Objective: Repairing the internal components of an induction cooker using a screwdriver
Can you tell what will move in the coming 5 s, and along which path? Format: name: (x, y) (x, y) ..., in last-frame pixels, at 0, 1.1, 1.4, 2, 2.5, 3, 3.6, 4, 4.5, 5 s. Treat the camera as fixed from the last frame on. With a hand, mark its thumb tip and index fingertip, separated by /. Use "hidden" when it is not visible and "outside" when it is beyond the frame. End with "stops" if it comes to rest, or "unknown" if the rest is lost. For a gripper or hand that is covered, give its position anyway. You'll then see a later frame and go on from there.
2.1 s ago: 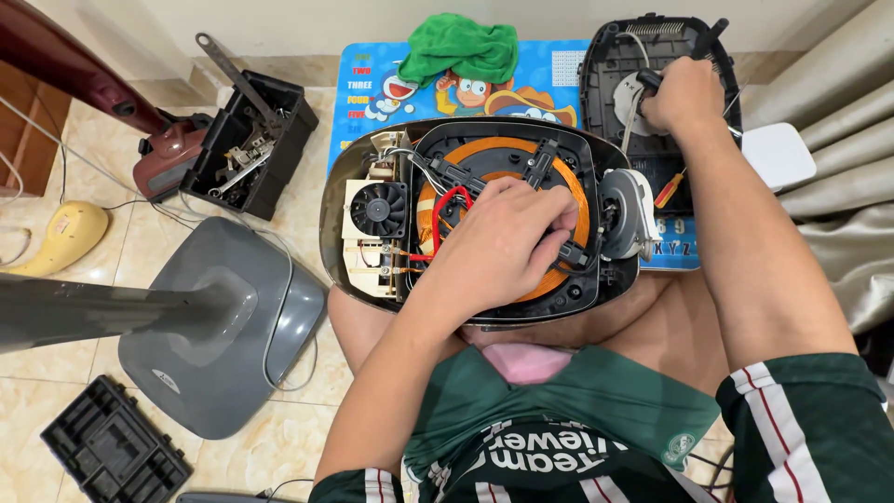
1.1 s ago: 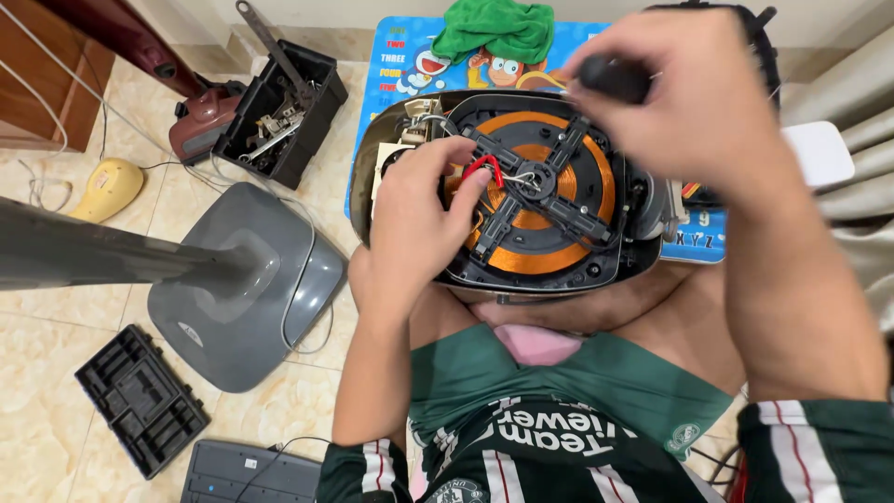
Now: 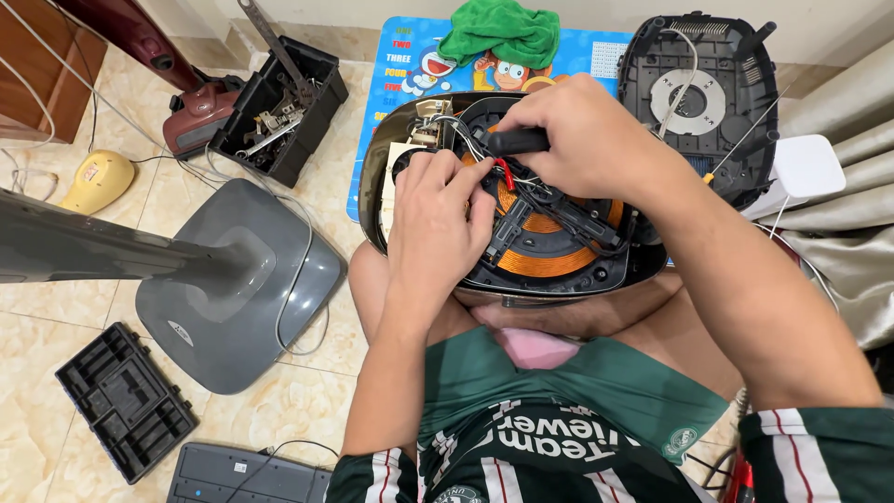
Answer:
black-handled screwdriver: (518, 141) (519, 141) (520, 144) (537, 71) (530, 74) (529, 76) (507, 78) (516, 80) stops
right hand: (525, 155)/(502, 139) (522, 158)/(505, 145) (523, 162)/(502, 141) (529, 62)/(533, 10) (511, 73)/(522, 25) (506, 81)/(523, 19) (499, 100)/(492, 25) (498, 99)/(515, 40) (503, 98)/(519, 46) (505, 101)/(510, 44)

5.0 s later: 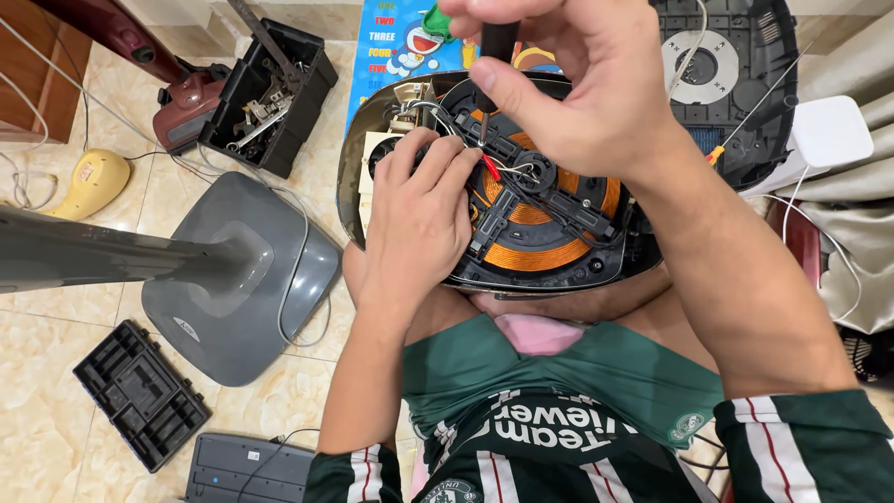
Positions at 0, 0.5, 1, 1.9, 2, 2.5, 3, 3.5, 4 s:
black-handled screwdriver: (494, 56) (492, 46) (478, 49) (479, 61) (491, 60) (501, 65) (476, 63) (483, 59) (488, 65)
left hand: (469, 182)/(477, 149) (488, 181)/(481, 158) (489, 167)/(477, 166) (492, 160)/(472, 129) (493, 161)/(474, 130) (493, 162)/(474, 133) stops
right hand: (482, 80)/(480, 16) (473, 69)/(494, 7) (467, 80)/(480, 27) (465, 91)/(489, 41) (459, 90)/(493, 39) (465, 98)/(500, 43) (462, 88)/(462, 38) (477, 94)/(482, 36) (447, 88)/(477, 22)

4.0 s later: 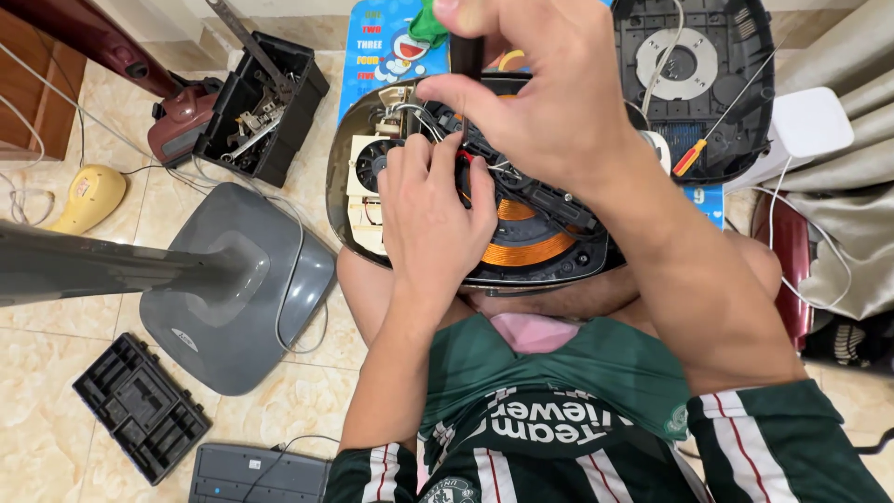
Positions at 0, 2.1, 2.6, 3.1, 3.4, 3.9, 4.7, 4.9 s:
black-handled screwdriver: (465, 61) hidden (461, 47) (469, 44) (470, 40) (475, 48) (470, 55) (472, 59)
left hand: (480, 162)/(460, 134) (467, 89)/(443, 22) (460, 98)/(435, 14) (456, 129)/(438, 42) (449, 136)/(445, 75) stops

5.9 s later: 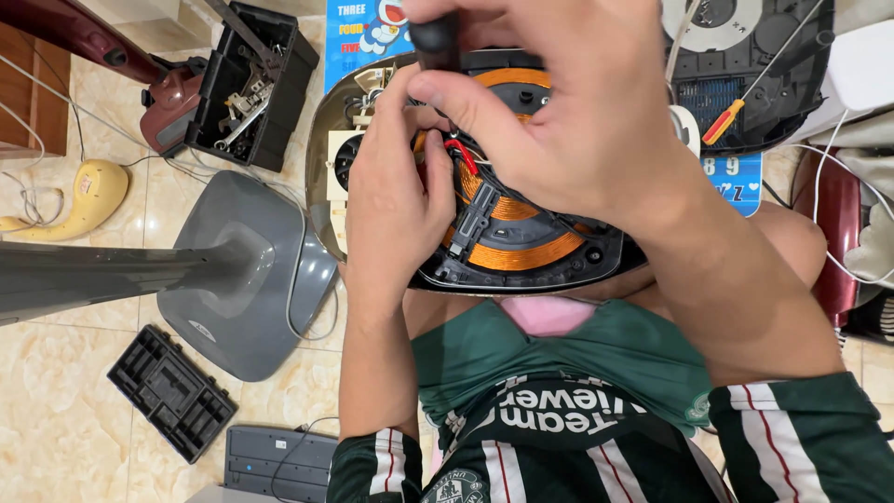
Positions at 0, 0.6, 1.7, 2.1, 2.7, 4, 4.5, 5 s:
black-handled screwdriver: (437, 47) (721, 58) (886, 215) (879, 27) (845, 186) hidden outside (717, 109)
left hand: (432, 145)/(414, 67) (433, 149)/(434, 78) (423, 119)/(416, 58) (442, 128)/(415, 76) (449, 129)/(414, 83) (444, 210)/(433, 240) (453, 207)/(451, 242) (458, 221)/(454, 252)
right hand: (434, 77)/(433, 3) (727, 92)/(734, 50) outside (854, 46)/outside (812, 191)/(853, 147) outside outside unknown

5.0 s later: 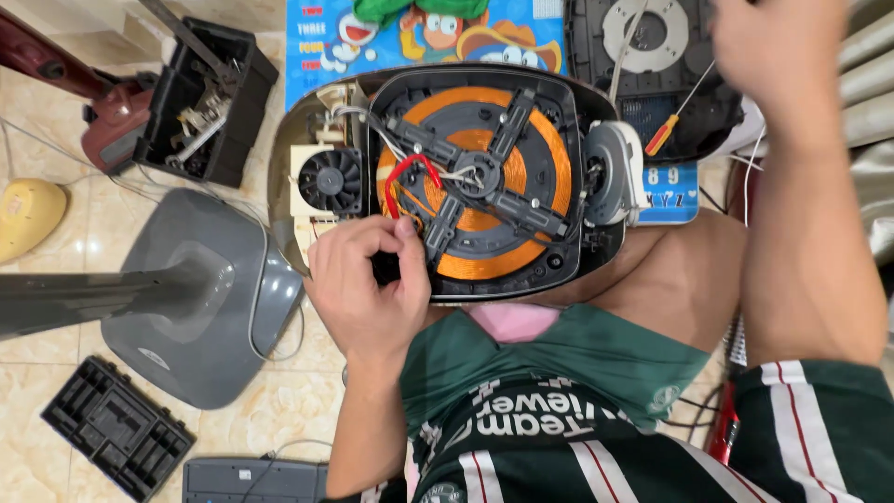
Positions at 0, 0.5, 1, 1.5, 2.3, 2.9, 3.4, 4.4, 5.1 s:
black-handled screwdriver: (643, 110) (628, 334) (652, 362) (747, 401) (655, 283) (651, 303) (634, 307) (509, 249) (481, 211)
small silver screw: hidden (558, 271) (508, 253) (451, 223) (497, 240) (494, 253) (478, 257) hidden (460, 241)
left hand: (405, 219)/(401, 250) (551, 293)/(545, 257) (504, 257)/(512, 229) (453, 227)/(448, 218) (484, 251)/(482, 237) (484, 257)/(478, 244) (472, 261)/(461, 252) (458, 251)/(437, 235) (457, 250)/(419, 215)

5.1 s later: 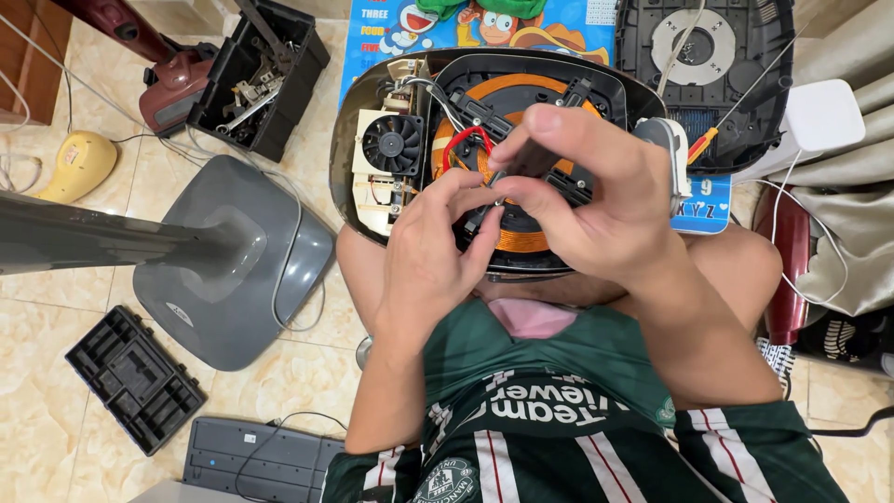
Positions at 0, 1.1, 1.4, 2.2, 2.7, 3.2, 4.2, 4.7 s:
black-handled screwdriver: (534, 159) (500, 195) (524, 173) (500, 166) (512, 176) (516, 180) (510, 177) (533, 160)
left hand: (492, 215)/(467, 173) (501, 225)/(486, 166) (491, 219)/(491, 165) (494, 202)/(480, 172) stops
right hand: (505, 184)/(536, 119) (485, 239)/(455, 222) (496, 206)/(498, 187) (487, 185)/(501, 150) (509, 196)/(516, 168) (509, 197)/(531, 174) (495, 200)/(517, 181) (505, 158)/(558, 152)

